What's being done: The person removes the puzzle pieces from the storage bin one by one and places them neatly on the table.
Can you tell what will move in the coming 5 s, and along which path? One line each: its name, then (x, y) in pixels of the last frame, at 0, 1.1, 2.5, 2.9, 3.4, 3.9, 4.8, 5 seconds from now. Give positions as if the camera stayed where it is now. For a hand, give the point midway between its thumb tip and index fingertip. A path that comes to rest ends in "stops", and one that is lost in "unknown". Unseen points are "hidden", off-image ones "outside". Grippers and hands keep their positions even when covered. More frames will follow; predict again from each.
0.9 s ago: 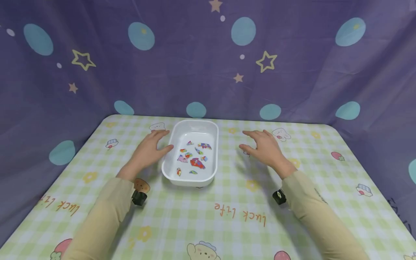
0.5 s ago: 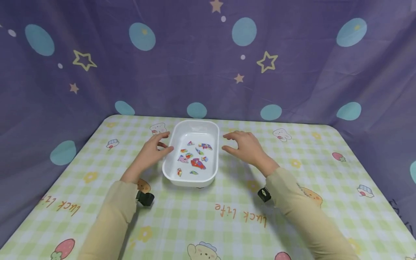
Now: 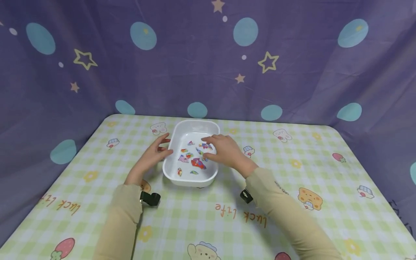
large red puzzle piece: (198, 163) (196, 162) (195, 156) (201, 147) (214, 138) (229, 136) (239, 140) (240, 141)
right hand: (198, 147) (192, 166) (189, 158) (194, 149) (207, 139) (221, 135) (235, 140) (235, 141)

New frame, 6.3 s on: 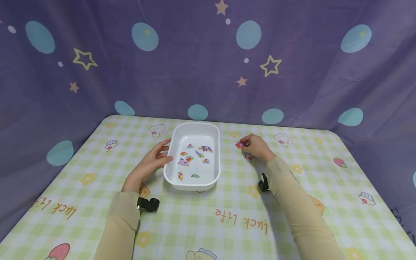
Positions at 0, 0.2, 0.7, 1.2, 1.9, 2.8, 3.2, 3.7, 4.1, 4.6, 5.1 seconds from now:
small green puzzle piece: (195, 176) (195, 176) (195, 176) (195, 176) (195, 176) (195, 176) (194, 175) (193, 172) (193, 167) (201, 154) (215, 145)
right hand: (236, 146) (237, 145) (231, 140) (214, 142) (191, 162) (189, 175) (190, 176) (188, 172) (188, 168) (196, 154) (209, 146)

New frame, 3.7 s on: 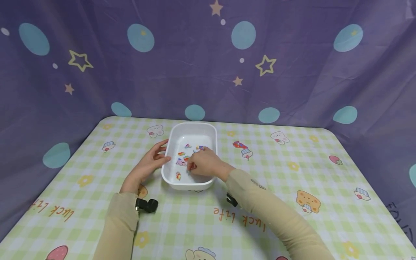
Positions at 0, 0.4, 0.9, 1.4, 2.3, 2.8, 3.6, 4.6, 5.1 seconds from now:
small green puzzle piece: (190, 172) (190, 167) (199, 154) (213, 145) (237, 138) (245, 141) (249, 144) hidden hidden
right hand: (186, 172) (186, 168) (193, 154) (206, 145) (230, 139) (239, 141) (245, 144) (232, 136) (208, 141)

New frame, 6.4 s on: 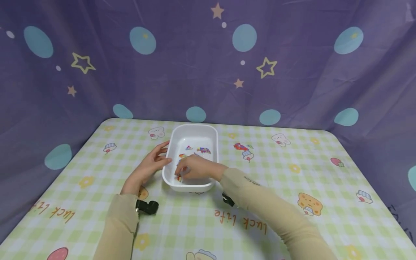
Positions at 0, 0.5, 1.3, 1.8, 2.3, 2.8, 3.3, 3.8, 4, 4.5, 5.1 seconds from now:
small orange and yellow puzzle piece: (179, 177) (180, 178) (181, 178) (184, 171) (193, 160) (207, 150) (226, 147) (242, 144) (246, 145) (254, 147) (257, 148)
right hand: (175, 176) (174, 180) (178, 179) (181, 171) (191, 160) (204, 151) (222, 147) (237, 145) (242, 145) (250, 147) (254, 148)

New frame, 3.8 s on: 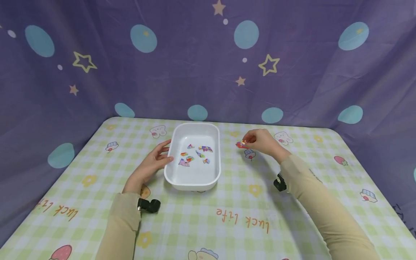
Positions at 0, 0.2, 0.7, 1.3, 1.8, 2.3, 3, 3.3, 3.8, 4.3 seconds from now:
small orange and yellow puzzle piece: (244, 143) (248, 143) (256, 145) (260, 146) stops
right hand: (239, 143) (244, 144) (252, 146) (256, 147) (255, 147) (252, 143) (226, 141) (215, 141) (199, 150) (197, 160)

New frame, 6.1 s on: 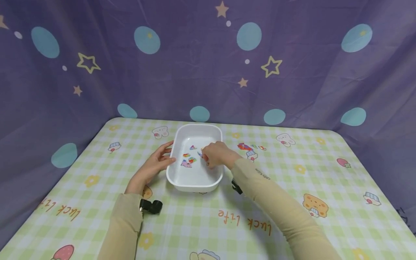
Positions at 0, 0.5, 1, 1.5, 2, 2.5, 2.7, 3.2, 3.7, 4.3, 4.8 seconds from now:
small purple puzzle piece: (206, 160) (206, 157) (210, 151) (222, 143) (237, 141) (251, 141) (255, 141) (264, 144) (270, 145) stops
right hand: (205, 165) (201, 159) (203, 153) (215, 144) (229, 142) (244, 142) (248, 142) (257, 144) (264, 145) stops

